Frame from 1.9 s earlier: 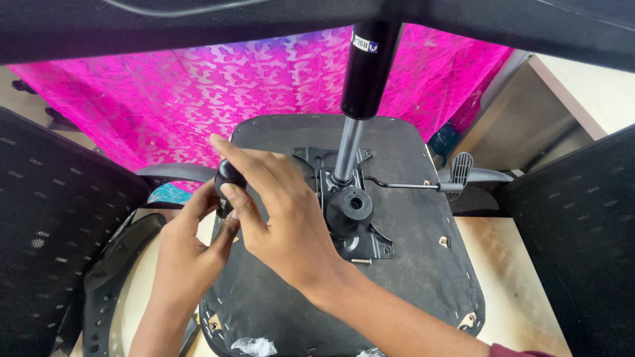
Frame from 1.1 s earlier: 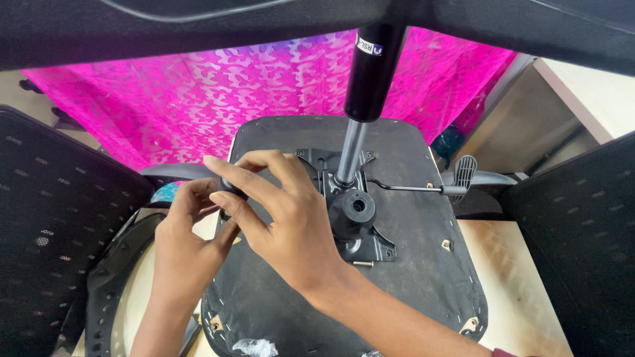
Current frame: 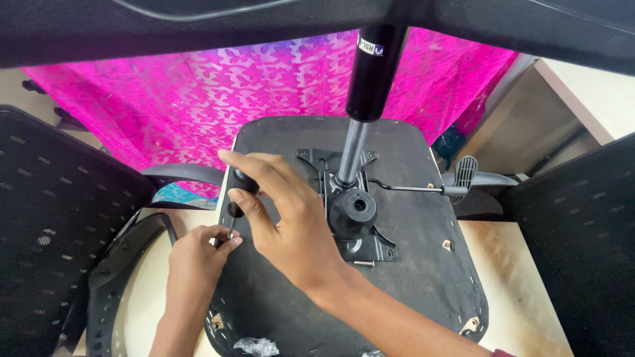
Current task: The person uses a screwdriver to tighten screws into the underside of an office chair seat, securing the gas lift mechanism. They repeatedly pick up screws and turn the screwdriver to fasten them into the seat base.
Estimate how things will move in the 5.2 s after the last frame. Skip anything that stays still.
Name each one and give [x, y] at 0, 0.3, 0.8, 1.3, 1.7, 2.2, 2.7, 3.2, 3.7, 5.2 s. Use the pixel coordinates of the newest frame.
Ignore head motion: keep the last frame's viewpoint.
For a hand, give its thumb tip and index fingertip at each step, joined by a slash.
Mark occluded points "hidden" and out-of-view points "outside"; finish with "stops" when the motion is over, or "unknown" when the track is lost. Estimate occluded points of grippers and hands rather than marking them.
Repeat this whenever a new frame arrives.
black-handled screwdriver: [238, 198] [252, 187] [271, 173] [267, 182] [269, 179] [264, 167] [257, 140] [256, 135] [250, 143] [246, 151]
silver screw: [230, 236] [228, 235] [270, 242] hidden hidden hidden hidden hidden hidden hidden
left hand: [238, 242]/[231, 235] [240, 237]/[223, 244] [278, 248]/[265, 244] [327, 278]/[326, 257] [323, 283]/[324, 259] [266, 184]/[251, 145] [257, 156]/[254, 125] [260, 152]/[253, 123] [251, 154]/[248, 127] [259, 158]/[240, 127]
right hand: [235, 194]/[225, 153] [243, 182]/[237, 145] [260, 170]/[256, 135] [253, 181]/[249, 147] [257, 182]/[254, 146] [262, 169]/[265, 144] [254, 138]/[250, 121] [249, 131]/[250, 112] [246, 132]/[237, 108] [252, 151]/[248, 127]

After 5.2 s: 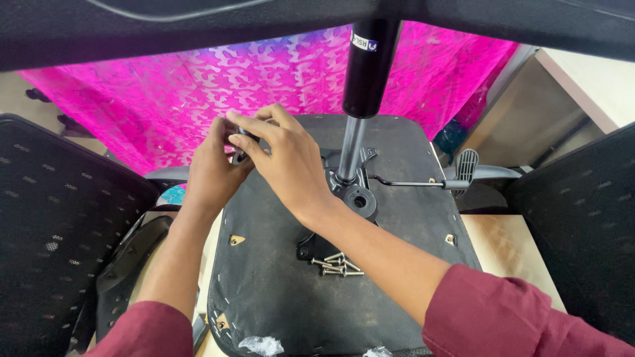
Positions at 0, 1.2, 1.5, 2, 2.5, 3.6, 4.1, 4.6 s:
right hand: [246, 149]/[243, 125] [242, 147]/[240, 120] [238, 130]/[230, 91] [241, 146]/[238, 119] [248, 144]/[244, 110] [243, 134]/[240, 104] [252, 143]/[248, 117] [245, 132]/[238, 97]

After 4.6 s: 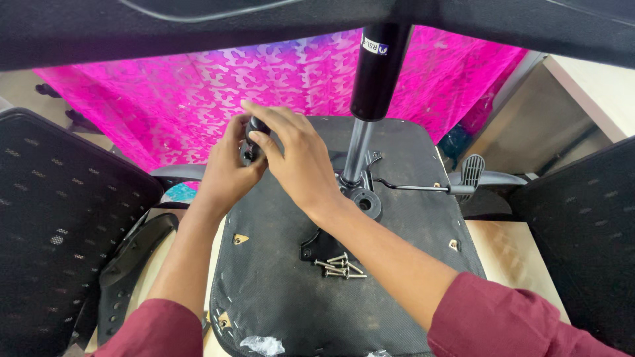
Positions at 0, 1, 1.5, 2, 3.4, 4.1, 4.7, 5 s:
right hand: [253, 133]/[247, 97] [252, 134]/[251, 101] [258, 142]/[253, 118] [253, 133]/[244, 98] [259, 132]/[255, 95] [259, 127]/[251, 86] [255, 137]/[254, 101] [259, 127]/[252, 84]

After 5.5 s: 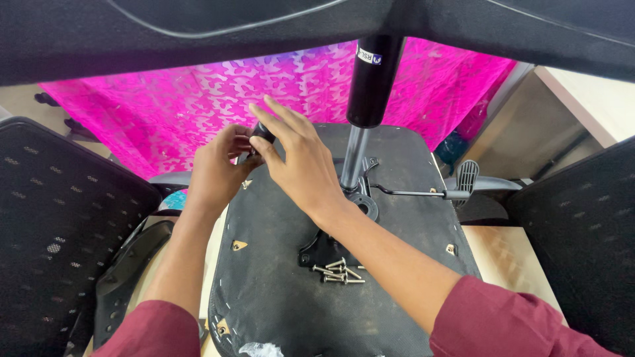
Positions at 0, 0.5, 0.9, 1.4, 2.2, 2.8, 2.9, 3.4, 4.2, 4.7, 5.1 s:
black-handled screwdriver: [256, 144] [254, 146] [257, 143] [254, 144] [256, 144] [259, 142] [257, 142] [256, 140] [263, 144] [264, 137] [267, 133]
left hand: [263, 157]/[251, 133] [266, 159]/[245, 134] [263, 158]/[250, 131] [268, 158]/[255, 131] [271, 159]/[254, 130] [266, 159]/[255, 134] [266, 161]/[249, 135] [272, 154]/[256, 130] [273, 155]/[255, 134] [277, 150]/[254, 125] [279, 145]/[257, 122]
right hand: [252, 136]/[251, 99] [255, 150]/[255, 122] [262, 146]/[262, 116] [258, 138]/[251, 107] [260, 146]/[257, 109] [257, 132]/[252, 89] [258, 146]/[256, 111] [257, 140]/[254, 105] [265, 144]/[264, 111] [270, 139]/[267, 110] [268, 132]/[266, 99]

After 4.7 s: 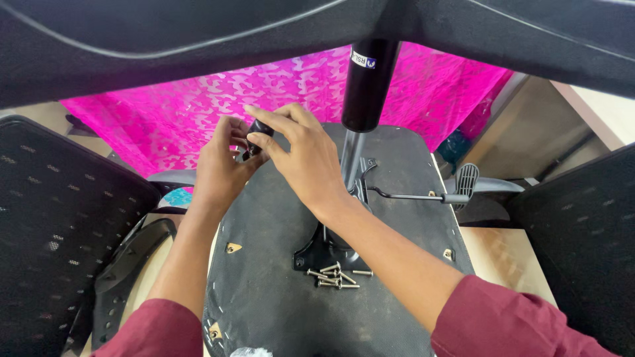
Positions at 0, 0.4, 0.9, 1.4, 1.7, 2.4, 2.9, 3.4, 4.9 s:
black-handled screwdriver: [255, 142] [258, 139] [257, 140] [255, 140] [254, 136] [248, 137] [241, 138] [243, 143] [243, 137]
left hand: [269, 155]/[246, 129] [270, 150]/[249, 127] [265, 154]/[247, 130] [265, 156]/[249, 128] [260, 153]/[250, 128] [257, 153]/[252, 129] [248, 155]/[243, 130] [251, 159]/[235, 135] [252, 152]/[243, 127]
right hand: [259, 146]/[257, 116] [256, 139]/[255, 105] [259, 140]/[258, 113] [254, 140]/[252, 109] [243, 129]/[251, 84] [246, 128]/[245, 91] [228, 129]/[229, 86] [236, 143]/[237, 111] [232, 127]/[230, 85]

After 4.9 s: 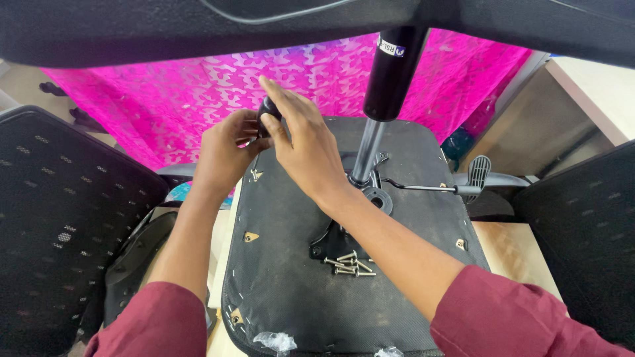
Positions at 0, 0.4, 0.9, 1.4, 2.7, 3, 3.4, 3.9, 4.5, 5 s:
black-handled screwdriver: [266, 125] [272, 133] [292, 133] [311, 142] [382, 169] [425, 195] [456, 209] [477, 219] [473, 217] [480, 218]
silver screw: [255, 175] [255, 175] [252, 174] [254, 171] [303, 223] [318, 253] [320, 254] stops
silver screw: [376, 258] [376, 258] [376, 258] [376, 258] [376, 258] [376, 258] [382, 258] [389, 258] [398, 258] [409, 240]
left hand: [272, 141]/[263, 115] [272, 162]/[262, 128] [253, 175]/[251, 169] [258, 175]/[253, 165] [306, 232]/[299, 226] [320, 259]/[319, 246] [384, 257]/[380, 252] [386, 262]/[383, 259] [400, 260]/[395, 255] [412, 241]/[407, 237]
right hand: [260, 113]/[260, 70] [274, 122]/[264, 90] [298, 120]/[297, 89] [319, 124]/[319, 98] [421, 144]/[424, 121] [476, 158]/[470, 142] [499, 177]/[495, 160] [510, 191]/[511, 175] [501, 190]/[503, 173] [512, 192]/[511, 175]

